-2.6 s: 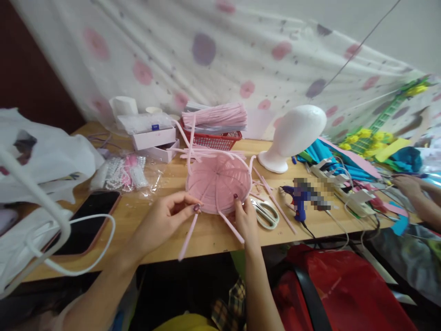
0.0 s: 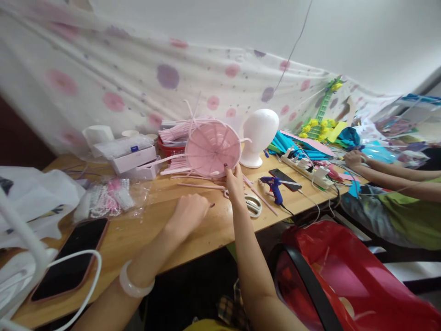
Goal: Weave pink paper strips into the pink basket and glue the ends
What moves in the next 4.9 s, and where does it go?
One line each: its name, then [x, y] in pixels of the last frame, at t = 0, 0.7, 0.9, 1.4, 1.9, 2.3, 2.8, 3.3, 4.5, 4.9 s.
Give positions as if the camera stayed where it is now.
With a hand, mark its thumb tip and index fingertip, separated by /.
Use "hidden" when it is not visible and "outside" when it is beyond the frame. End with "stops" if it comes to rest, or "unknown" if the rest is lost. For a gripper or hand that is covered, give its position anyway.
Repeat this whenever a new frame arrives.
pink woven basket: [213, 149] [213, 170] [207, 173] [201, 171] stops
left hand: [216, 204]/[207, 211] [137, 191]/[132, 196] [133, 191]/[127, 196] [136, 193]/[127, 201] [131, 204]/[136, 201] [130, 207]/[148, 202] [117, 210]/[137, 208] [179, 223]/[176, 203] [129, 191]/[128, 213] [139, 181]/[138, 179]
right hand: [224, 165]/[228, 157] [226, 182]/[229, 185] [221, 179]/[225, 185] [184, 219]/[185, 210] [179, 208]/[181, 209] [155, 223]/[166, 222] [171, 213]/[183, 209] [176, 210]/[178, 196] [229, 165]/[229, 169] [224, 172]/[220, 174]

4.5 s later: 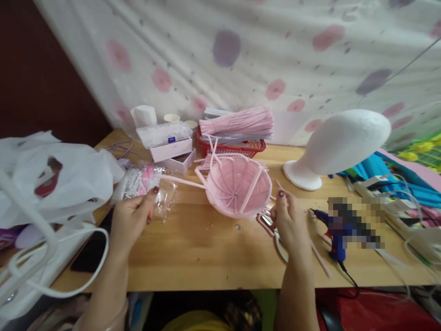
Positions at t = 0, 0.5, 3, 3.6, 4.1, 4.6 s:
pink woven basket: [238, 186] [239, 189] [241, 204] [240, 203] [242, 196] [236, 204]
left hand: [156, 193]/[151, 218] [168, 181]/[168, 177] unknown
right hand: [279, 192]/[273, 190] [266, 195]/[259, 193] [268, 203]/[261, 194] [269, 204]/[261, 193] [267, 202]/[260, 193] [267, 204]/[260, 204]

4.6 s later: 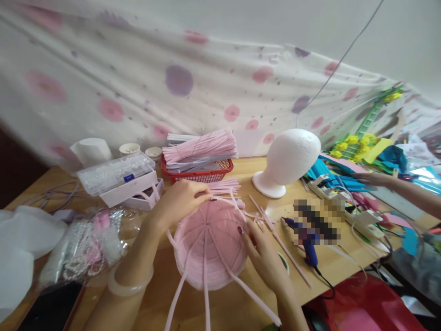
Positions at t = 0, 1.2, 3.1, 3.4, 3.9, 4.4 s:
blue hot glue gun: [307, 238] [307, 238] [303, 235] [305, 235] [228, 228] [220, 222]
left hand: [212, 195]/[212, 200] [219, 203]/[230, 201] [225, 205]/[238, 207] [225, 202]/[237, 206] [232, 204]/[239, 206] [227, 201]/[232, 203]
right hand: [242, 229]/[236, 229] [304, 245]/[320, 263] [296, 241]/[308, 241] [295, 234]/[302, 243] [222, 227]/[228, 236] [214, 223]/[220, 232]

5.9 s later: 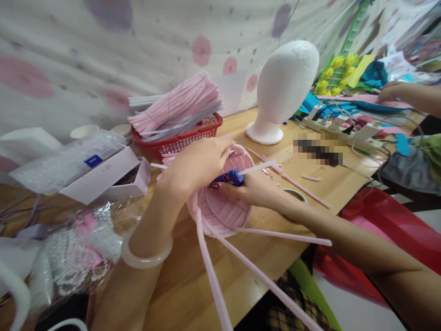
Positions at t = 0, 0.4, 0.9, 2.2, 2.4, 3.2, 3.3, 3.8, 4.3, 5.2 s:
blue hot glue gun: [228, 178] [231, 182] [230, 181] [236, 185] [237, 187] [245, 187] [244, 187] [248, 190] [252, 192] [256, 193]
right hand: [219, 185]/[223, 186] [223, 189]/[229, 191] [221, 188]/[225, 185] [226, 192]/[228, 189] [228, 193]/[231, 193] [235, 196]/[240, 198] [233, 195]/[244, 199] [239, 196]/[245, 200] [241, 199]/[247, 204] [245, 202]/[257, 207]

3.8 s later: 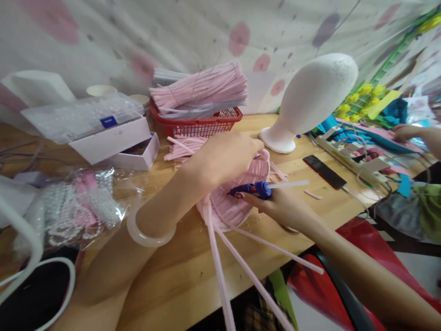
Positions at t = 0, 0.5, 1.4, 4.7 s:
blue hot glue gun: [253, 190] [257, 192] [261, 194] [292, 224]
left hand: [251, 153]/[252, 158] [248, 154]/[257, 160] [260, 161]/[264, 162] [254, 159]/[263, 164]
right hand: [243, 194]/[247, 199] [245, 197]/[249, 203] [249, 201]/[257, 208] [281, 235]/[276, 227]

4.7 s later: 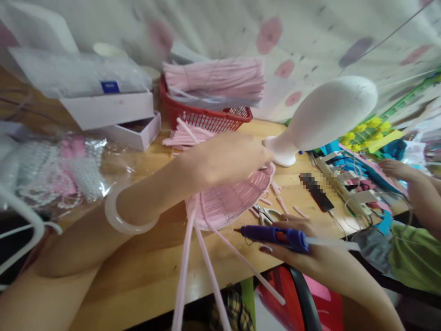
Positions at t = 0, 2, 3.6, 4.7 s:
pink woven basket: [229, 188] [182, 179] hidden [188, 183]
blue hot glue gun: [277, 237] hidden hidden [327, 213]
left hand: [256, 164]/[263, 171] [183, 135]/[203, 144] unknown

